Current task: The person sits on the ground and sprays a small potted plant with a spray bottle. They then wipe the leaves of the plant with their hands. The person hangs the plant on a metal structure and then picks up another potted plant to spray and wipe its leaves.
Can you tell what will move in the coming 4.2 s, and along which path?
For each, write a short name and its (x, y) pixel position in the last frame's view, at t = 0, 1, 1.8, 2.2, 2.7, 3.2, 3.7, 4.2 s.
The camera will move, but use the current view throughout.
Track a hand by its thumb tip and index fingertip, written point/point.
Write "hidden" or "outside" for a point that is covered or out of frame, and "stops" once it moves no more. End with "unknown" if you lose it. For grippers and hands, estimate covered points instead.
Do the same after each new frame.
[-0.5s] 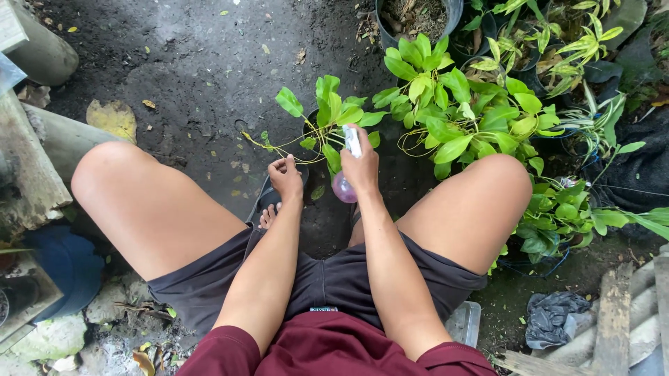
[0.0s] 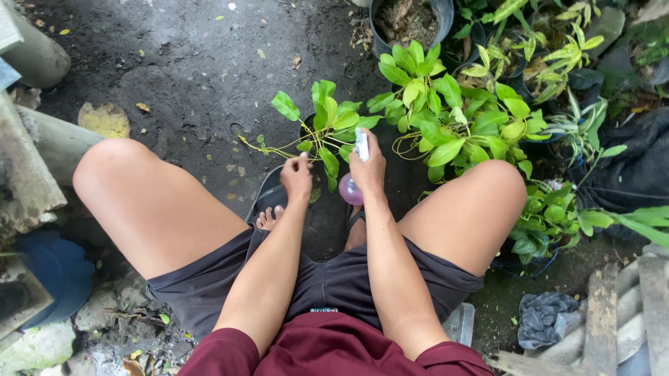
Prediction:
pink spray bottle with white trigger: (354, 178) (27, 173) (18, 177) (18, 177) (18, 177) hidden hidden hidden
left hand: (305, 154)/(306, 158) outside (219, 43)/(213, 26) (358, 111)/(363, 110) (337, 134)/(334, 127) (338, 132)/(337, 127) (329, 129)/(332, 129) (326, 132)/(324, 130)
right hand: (353, 156)/(359, 127) (37, 207)/outside (197, 50)/(183, 37) (366, 109)/(363, 100) (355, 134)/(355, 125) (343, 137)/(338, 125) (336, 137)/(329, 123) (372, 120)/(377, 100)

